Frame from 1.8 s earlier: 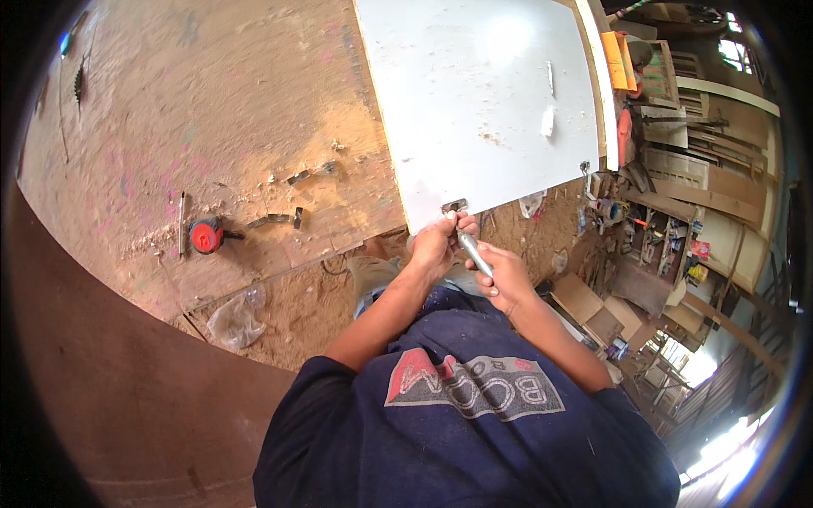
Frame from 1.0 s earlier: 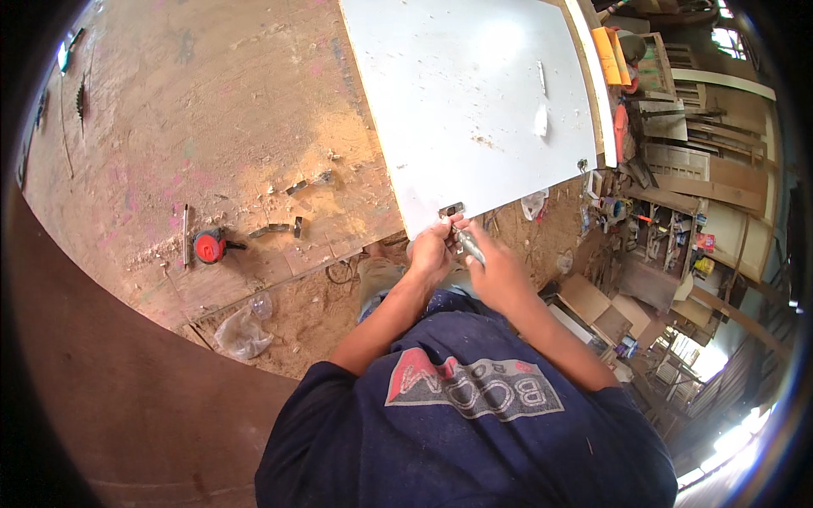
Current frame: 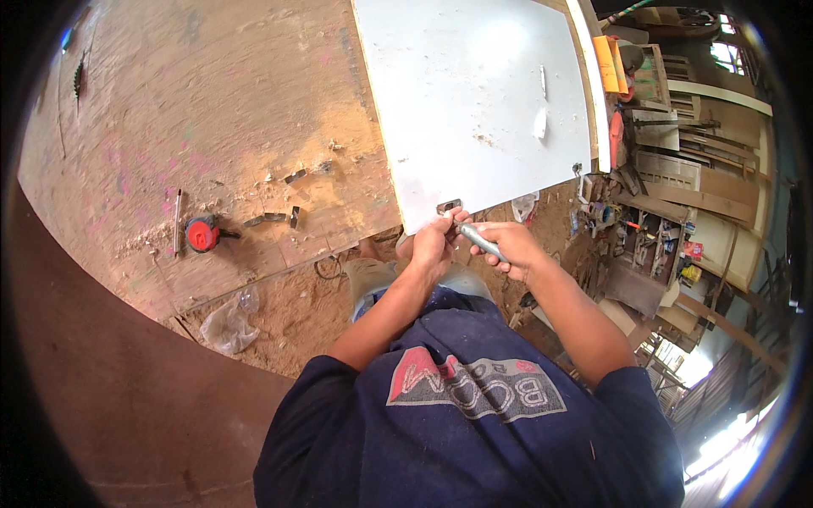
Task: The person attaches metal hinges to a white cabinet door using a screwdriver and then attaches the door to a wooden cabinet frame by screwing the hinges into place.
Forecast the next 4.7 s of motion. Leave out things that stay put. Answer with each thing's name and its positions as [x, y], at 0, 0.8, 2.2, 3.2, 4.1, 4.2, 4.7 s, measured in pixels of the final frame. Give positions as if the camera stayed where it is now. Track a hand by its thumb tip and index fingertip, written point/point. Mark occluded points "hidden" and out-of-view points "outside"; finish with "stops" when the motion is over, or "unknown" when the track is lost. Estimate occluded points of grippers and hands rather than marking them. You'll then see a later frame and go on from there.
gray-handled screwdriver: [478, 239] [462, 232] [466, 231] [467, 229] [481, 249] [464, 242] [344, 82]
left hand: [446, 214]/[459, 209] [447, 210]/[458, 209] [445, 211]/[460, 211] [442, 211]/[459, 209] [447, 217]/[457, 217] [426, 209]/[430, 206] [324, 176]/[319, 175]
right hand: [479, 231]/[468, 229] [472, 247]/[467, 220] [471, 247]/[465, 225] [469, 247]/[462, 227] [475, 251]/[470, 233] [481, 245]/[480, 226] [528, 135]/[527, 123]

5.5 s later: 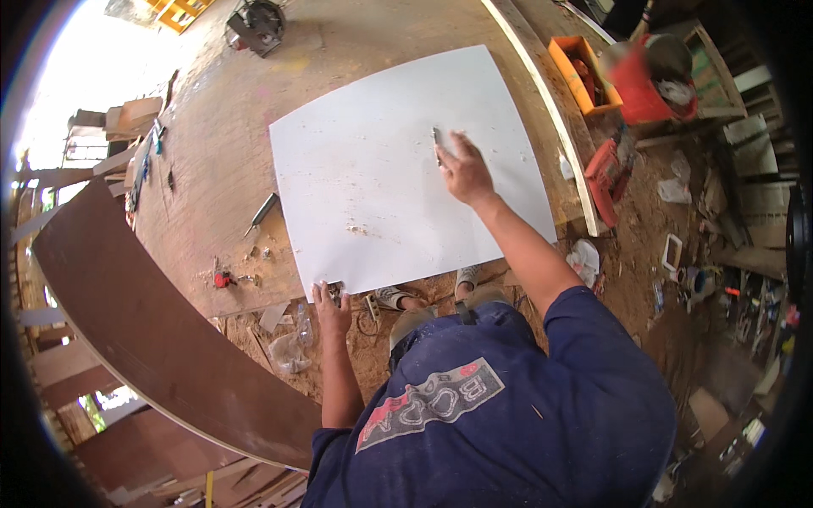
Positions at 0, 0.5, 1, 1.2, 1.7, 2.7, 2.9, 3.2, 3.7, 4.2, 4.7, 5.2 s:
white cabinet door with metal hinges: [401, 175] [401, 175] [401, 173] [404, 172] [333, 214] [347, 84] [339, 81] [333, 91] [325, 100] [320, 101] [323, 99] [333, 72]
white pen: [437, 145] [531, 127] hidden hidden hidden hidden hidden hidden hidden hidden hidden hidden
left hand: [344, 295]/[320, 281] [376, 300]/[367, 298] [385, 275]/[392, 275] [384, 281]/[394, 279] [238, 309]/[260, 302] [152, 172]/[123, 179] [126, 153]/[93, 163] [122, 156]/[109, 149] [111, 166]/[112, 155] [118, 169]/[116, 168] [115, 166]/[111, 164] [279, 176]/[241, 152]
right hand: [444, 166]/[439, 146] [520, 152]/[527, 134] [535, 234]/[547, 212] [556, 221]/[568, 205] [698, 197]/[650, 176] [617, 30]/[582, 25] [616, 46]/[580, 31] [617, 64]/[590, 52] [635, 67]/[598, 51] [644, 66]/[606, 46] [643, 68]/[605, 48] outside

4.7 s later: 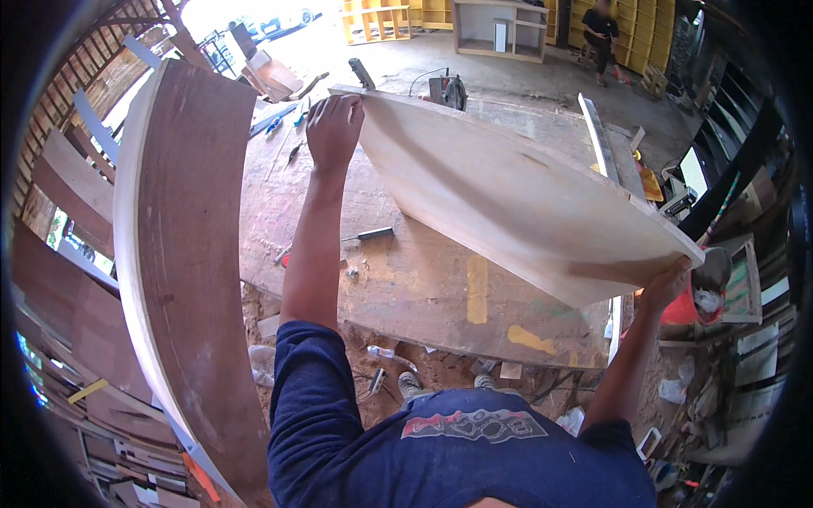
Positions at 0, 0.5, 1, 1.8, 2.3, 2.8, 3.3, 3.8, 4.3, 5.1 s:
white cabinet door with metal hinges: [503, 197] [544, 189] [441, 212] [216, 327] [152, 400] [145, 491] [165, 503] outside outside hidden
left hand: [359, 103]/[357, 98] [480, 224]/[467, 191] [442, 340]/[401, 309] [272, 415]/[247, 430] [276, 442]/[273, 437] outside outside unknown
right hand: [689, 263]/[672, 248] [682, 211]/[663, 198] [569, 168]/[529, 63] [159, 249]/[191, 211] [45, 285]/[70, 263] [91, 367]/[108, 363] [134, 409]/[149, 424] [159, 452]/[168, 460] [170, 461]/[179, 466] [126, 448]/[128, 444]

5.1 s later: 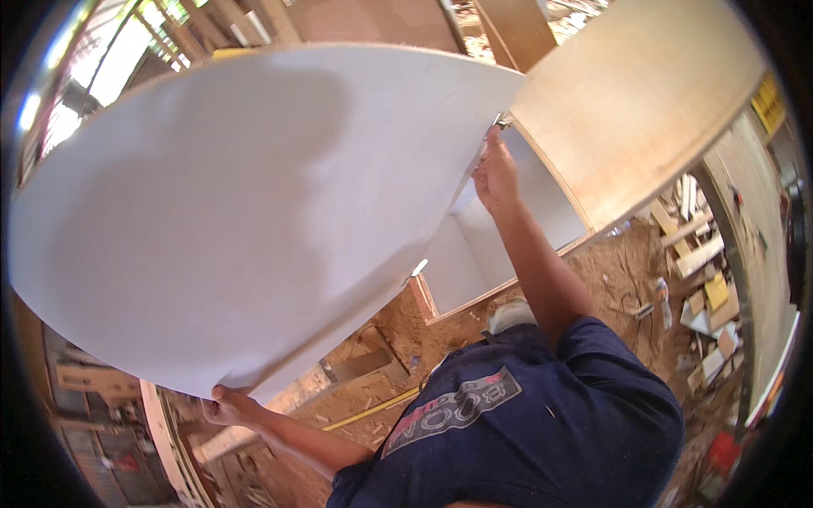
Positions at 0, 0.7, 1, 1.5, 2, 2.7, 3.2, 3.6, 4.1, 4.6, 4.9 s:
white cabinet door with metal hinges: [254, 210] [364, 177] [359, 163] [359, 150] [381, 118] [386, 116] stops
left hand: [214, 391]/[210, 378] [268, 249]/[264, 261] [270, 206]/[271, 218] [277, 188]/[272, 199] [276, 156]/[273, 181] [293, 147]/[287, 171] [277, 155]/[279, 168] [289, 147]/[292, 165] [285, 152]/[286, 173] [295, 149]/[289, 173] [288, 155]/[285, 175]
right hand: [496, 127]/[476, 127] [499, 159]/[509, 163] [486, 160]/[503, 167] [476, 154]/[490, 162] [480, 133]/[496, 146] stops

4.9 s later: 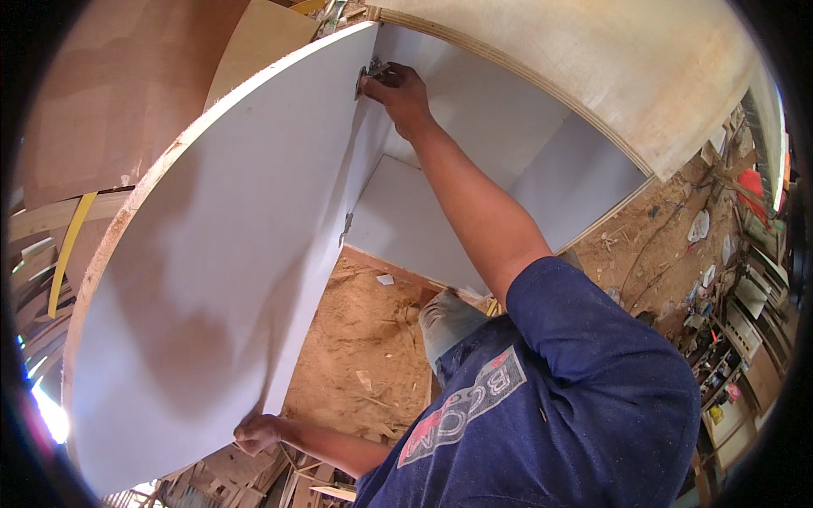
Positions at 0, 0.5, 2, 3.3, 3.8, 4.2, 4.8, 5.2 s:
white cabinet door with metal hinges: [224, 258] [221, 259] [235, 236] [237, 228] [237, 239] [228, 242] [243, 258] [270, 264]
left hand: [236, 435]/[249, 420] [235, 446]/[250, 428] [219, 438]/[237, 420] [213, 436]/[231, 420] [216, 436]/[232, 420] [217, 432]/[233, 417] [251, 410]/[245, 392] [254, 379]/[248, 384]
right hand: [362, 79]/[382, 68] [362, 78]/[376, 68] [358, 82]/[373, 73] [357, 82]/[373, 72] [358, 84]/[371, 80] [357, 78]/[375, 68] [359, 93]/[365, 75] [365, 104]/[380, 76]

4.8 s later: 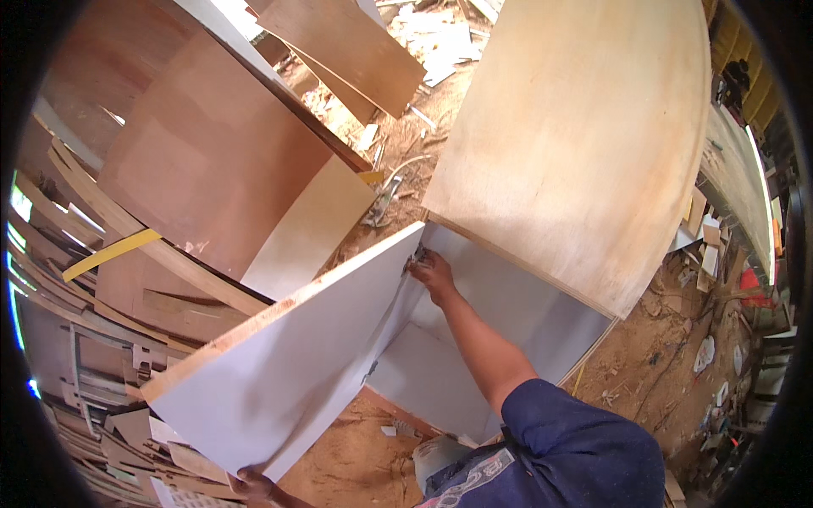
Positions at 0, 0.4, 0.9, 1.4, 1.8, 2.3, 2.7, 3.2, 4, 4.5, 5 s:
white cabinet door with metal hinges: [290, 356] [308, 369] [323, 383] [358, 386] [420, 371] [562, 329] [634, 384] [688, 385] hidden [781, 280] [743, 259]
left hand: [238, 477]/[233, 465] [249, 457]/[239, 460] [254, 428]/[239, 428] [264, 411]/[243, 405] [290, 396]/[257, 384] [350, 403]/[297, 392] [352, 461]/[303, 437] [461, 496]/[416, 454] [758, 313]/[753, 294] [752, 267]/[742, 267] [724, 234]/[711, 238]
right hand: [404, 266]/[409, 253] [407, 274]/[419, 256] [418, 298]/[435, 272] [503, 344]/[534, 280] [656, 368]/[663, 303] [781, 290]/[772, 252] unknown

